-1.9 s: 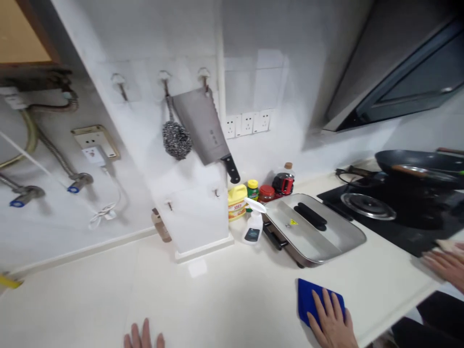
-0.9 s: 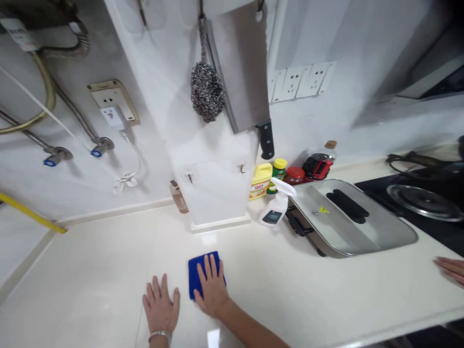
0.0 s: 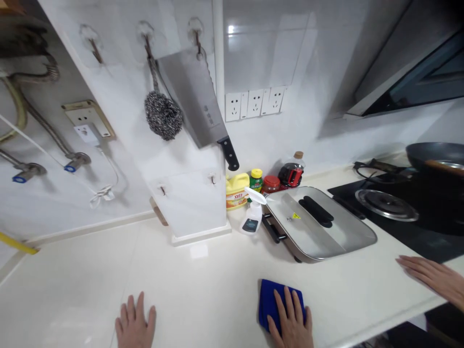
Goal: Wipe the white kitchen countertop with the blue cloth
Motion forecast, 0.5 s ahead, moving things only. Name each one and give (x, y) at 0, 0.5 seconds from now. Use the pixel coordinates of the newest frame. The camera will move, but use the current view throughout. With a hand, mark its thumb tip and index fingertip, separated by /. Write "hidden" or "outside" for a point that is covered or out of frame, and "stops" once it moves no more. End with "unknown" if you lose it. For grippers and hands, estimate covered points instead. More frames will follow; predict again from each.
blue cloth: (281, 307) (213, 276)
right hand: (272, 318)/(278, 294) (199, 286)/(205, 266)

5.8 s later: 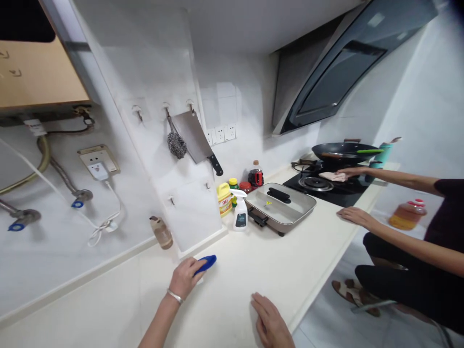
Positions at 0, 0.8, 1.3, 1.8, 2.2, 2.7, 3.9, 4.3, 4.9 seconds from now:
blue cloth: (205, 264) (216, 293) (213, 295) (239, 281) (265, 271) (250, 256) (212, 262) (217, 283) (260, 265)
right hand: (262, 320)/(251, 302) (225, 316)/(212, 298) (212, 293)/(206, 282) (240, 288)/(232, 272) (267, 274)/(260, 257) (246, 259)/(248, 245) (206, 264)/(204, 252) (213, 292)/(206, 280) (251, 265)/(256, 254)

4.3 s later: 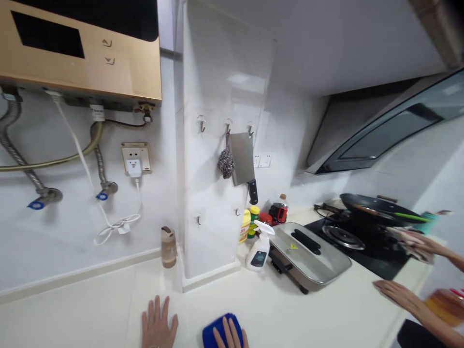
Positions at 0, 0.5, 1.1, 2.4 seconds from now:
blue cloth: (223, 334) (279, 326) (229, 302) (245, 290)
right hand: (215, 345)/(210, 325) (268, 323)/(274, 307) (222, 297)/(228, 282) (236, 294)/(241, 279)

